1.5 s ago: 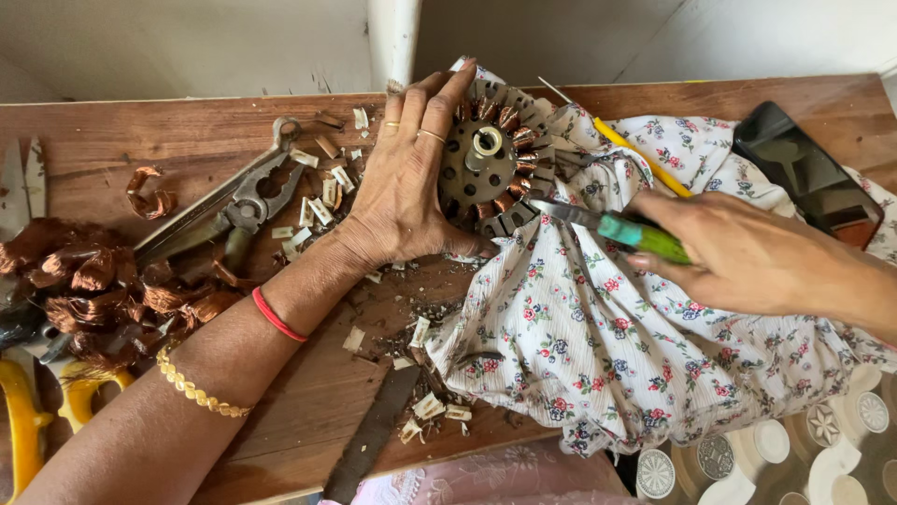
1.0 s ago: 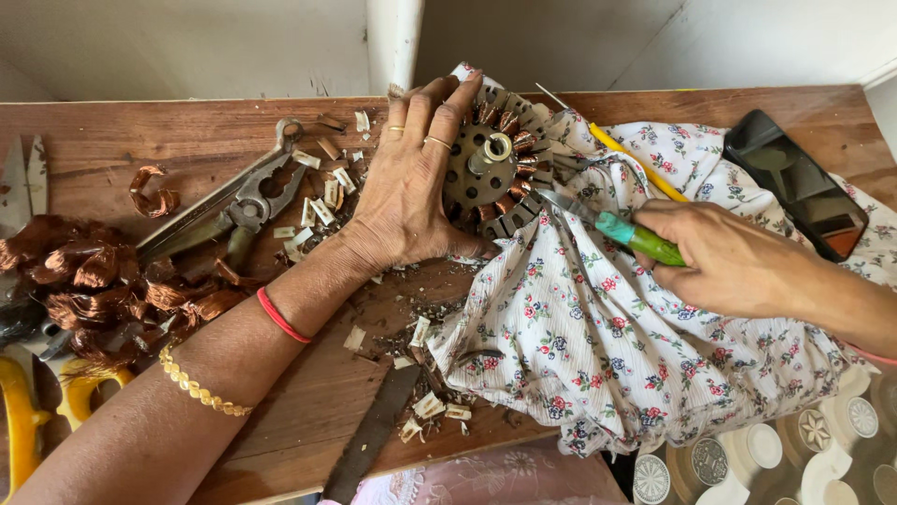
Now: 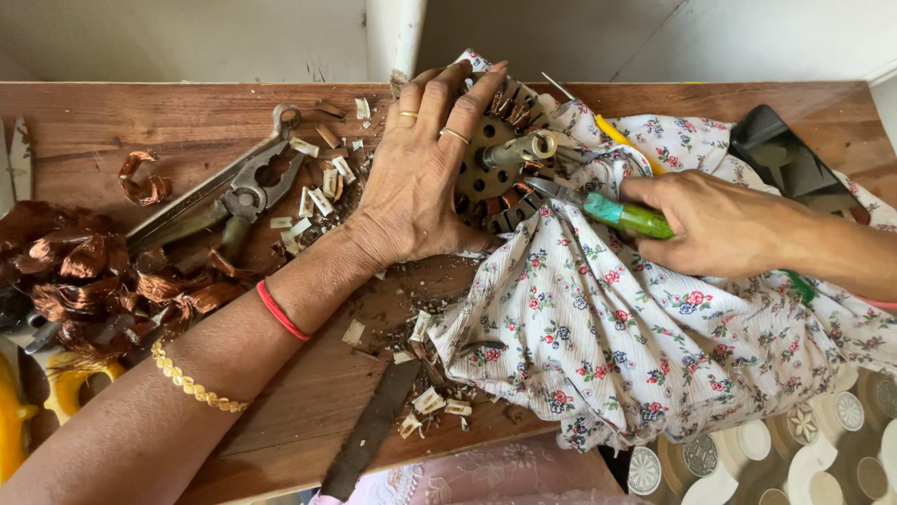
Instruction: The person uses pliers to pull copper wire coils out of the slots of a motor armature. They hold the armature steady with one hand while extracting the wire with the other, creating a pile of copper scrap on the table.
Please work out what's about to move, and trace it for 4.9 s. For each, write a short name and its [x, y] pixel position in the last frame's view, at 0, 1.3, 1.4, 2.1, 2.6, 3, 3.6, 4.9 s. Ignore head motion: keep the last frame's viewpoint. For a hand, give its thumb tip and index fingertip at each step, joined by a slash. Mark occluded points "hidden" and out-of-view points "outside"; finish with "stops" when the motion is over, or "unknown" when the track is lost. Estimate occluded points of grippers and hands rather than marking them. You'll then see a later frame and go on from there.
right hand: [640, 248]/[645, 225] [648, 276]/[635, 218] [639, 274]/[631, 219] [603, 284]/[651, 247] [634, 255]/[647, 250] [651, 271]/[634, 241] [646, 276]/[648, 264] [646, 270]/[636, 224]

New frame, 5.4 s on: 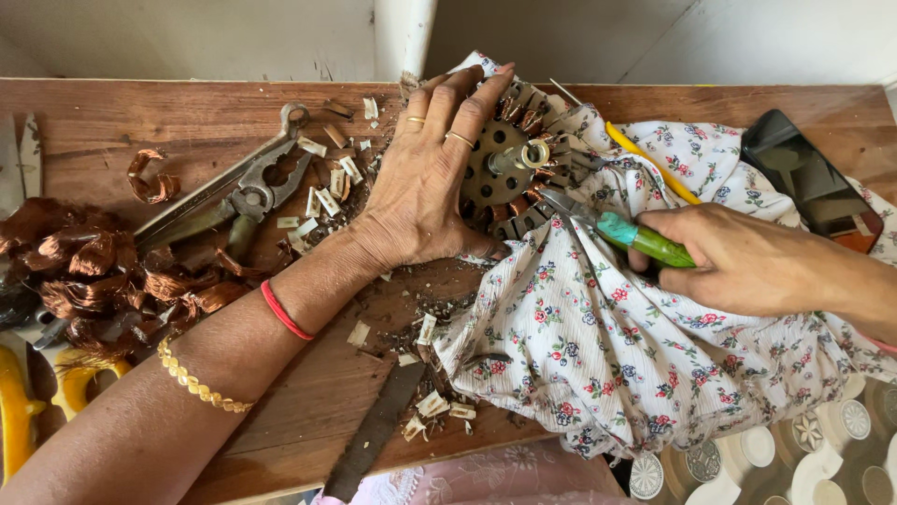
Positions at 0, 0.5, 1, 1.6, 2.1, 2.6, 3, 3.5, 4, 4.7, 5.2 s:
green-handled cutting pliers: [614, 227] [607, 222] [608, 219] [610, 221] [614, 224] [628, 234] [614, 224] [606, 215] [622, 218] [610, 208] [616, 211]
right hand: [659, 285]/[653, 272] [642, 268]/[647, 248] [609, 272]/[646, 247] [628, 287]/[656, 255] [643, 273]/[641, 239] [672, 289]/[668, 275] [648, 281]/[641, 268] [657, 272]/[650, 256] [683, 275]/[673, 266] [659, 250]/[664, 228] [638, 266]/[636, 245]

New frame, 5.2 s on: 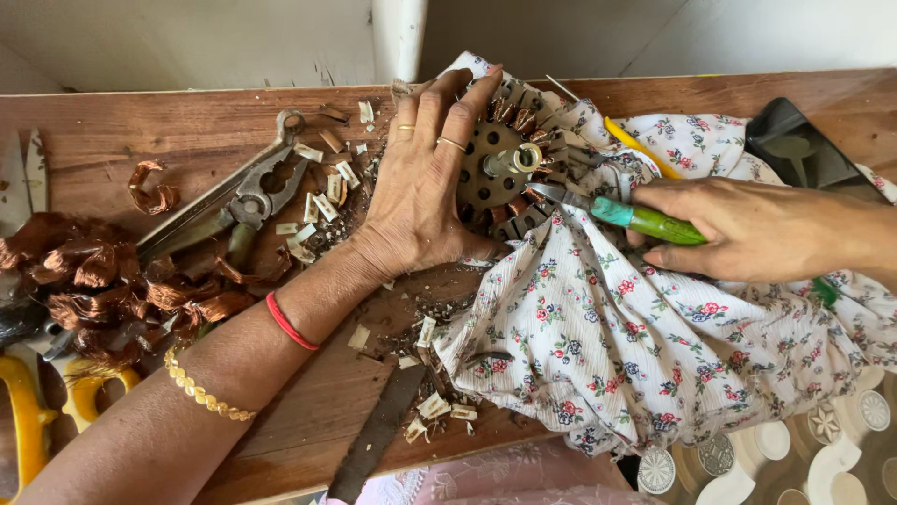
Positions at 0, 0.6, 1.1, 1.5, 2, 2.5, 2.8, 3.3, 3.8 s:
green-handled cutting pliers: [611, 212] [596, 214] [604, 211] [611, 206] [602, 110] [622, 97] stops
round motor armature with copper coils: [496, 166] [492, 168] [495, 163] [492, 159] [484, 150] [484, 150] [484, 150] [476, 135] [466, 134]
white floral cloth: [652, 299] [652, 299] [652, 299] [652, 299] [652, 299] [668, 284] [675, 285] [666, 287] [666, 287]
left hand: [494, 245]/[490, 68] [493, 239]/[498, 69] [491, 239]/[494, 63] [500, 237]/[477, 55] [522, 224]/[441, 52] [551, 293]/[574, 258] [549, 301]/[610, 244] [488, 227]/[427, 62] [505, 238]/[486, 21]
right hand: [634, 266]/[632, 245] [599, 281]/[640, 245] [626, 248]/[632, 252] [630, 244]/[663, 228] [596, 144]/[588, 159] [622, 133]/[592, 141] [619, 138]/[594, 146] [612, 155]/[590, 152] [615, 148]/[587, 147]

